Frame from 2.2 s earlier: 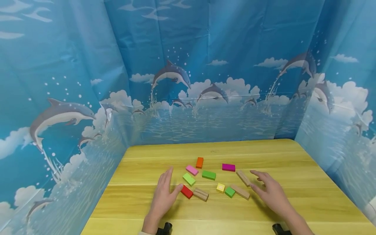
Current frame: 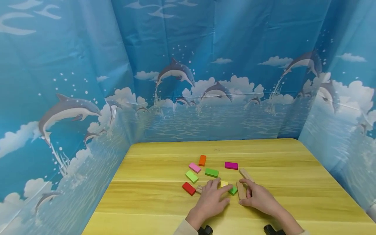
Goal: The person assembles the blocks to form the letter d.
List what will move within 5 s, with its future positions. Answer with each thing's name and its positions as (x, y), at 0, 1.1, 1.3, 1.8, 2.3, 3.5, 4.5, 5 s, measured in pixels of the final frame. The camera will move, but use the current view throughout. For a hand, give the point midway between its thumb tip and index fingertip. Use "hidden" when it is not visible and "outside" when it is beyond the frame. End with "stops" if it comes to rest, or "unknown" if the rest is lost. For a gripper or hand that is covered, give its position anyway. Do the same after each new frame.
long plain wooden block: (241, 191) (232, 193) stops
small green square block: (234, 191) (225, 191) stops
left hand: (238, 193) (238, 200) (238, 202) (239, 202) stops
right hand: (244, 191) (236, 193) (235, 193) (235, 192) (235, 194) (243, 189) (250, 170) (249, 176)

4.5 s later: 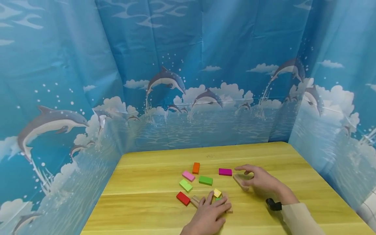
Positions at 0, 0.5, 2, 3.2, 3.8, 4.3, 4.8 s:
long plain wooden block: (241, 182) (240, 183) (242, 183) (228, 182) (226, 183) stops
right hand: (244, 175) (243, 181) (244, 182) (231, 180) (228, 181) stops

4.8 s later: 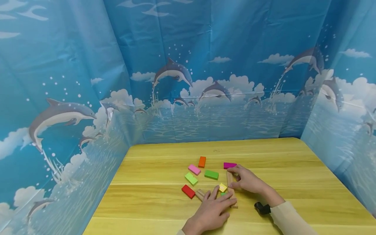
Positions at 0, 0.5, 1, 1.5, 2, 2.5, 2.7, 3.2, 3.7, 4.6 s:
right hand: (233, 177) (233, 177) (233, 177) (233, 177) (233, 178) (233, 180) (233, 181) (234, 181) (236, 170) (239, 160)

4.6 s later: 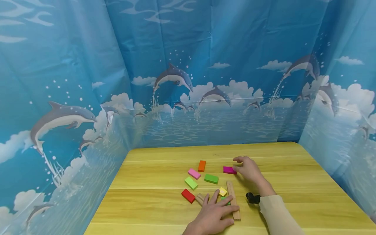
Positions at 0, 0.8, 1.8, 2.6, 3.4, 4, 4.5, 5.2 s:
right hand: (239, 164) (238, 169) (239, 171) (237, 167) (237, 167) (235, 168) (233, 170) (233, 172)

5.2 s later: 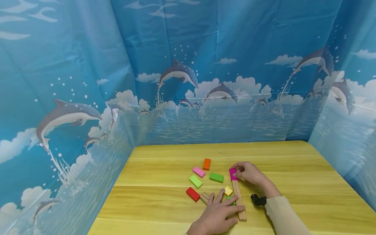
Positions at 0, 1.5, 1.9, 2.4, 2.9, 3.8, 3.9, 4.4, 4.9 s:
right hand: (239, 171) (234, 160) (225, 156) (216, 157) (212, 161) (211, 164) (211, 163) stops

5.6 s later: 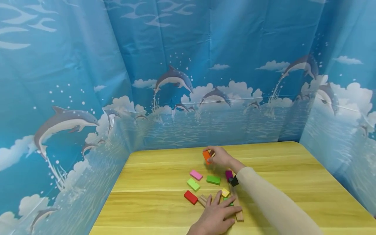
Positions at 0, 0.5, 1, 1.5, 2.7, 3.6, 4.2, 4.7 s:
orange block: (207, 157) (214, 154) (222, 158) (226, 161) (226, 165) stops
right hand: (211, 156) (217, 154) (226, 156) (230, 159) (232, 163) (232, 164) (235, 169) (237, 181)

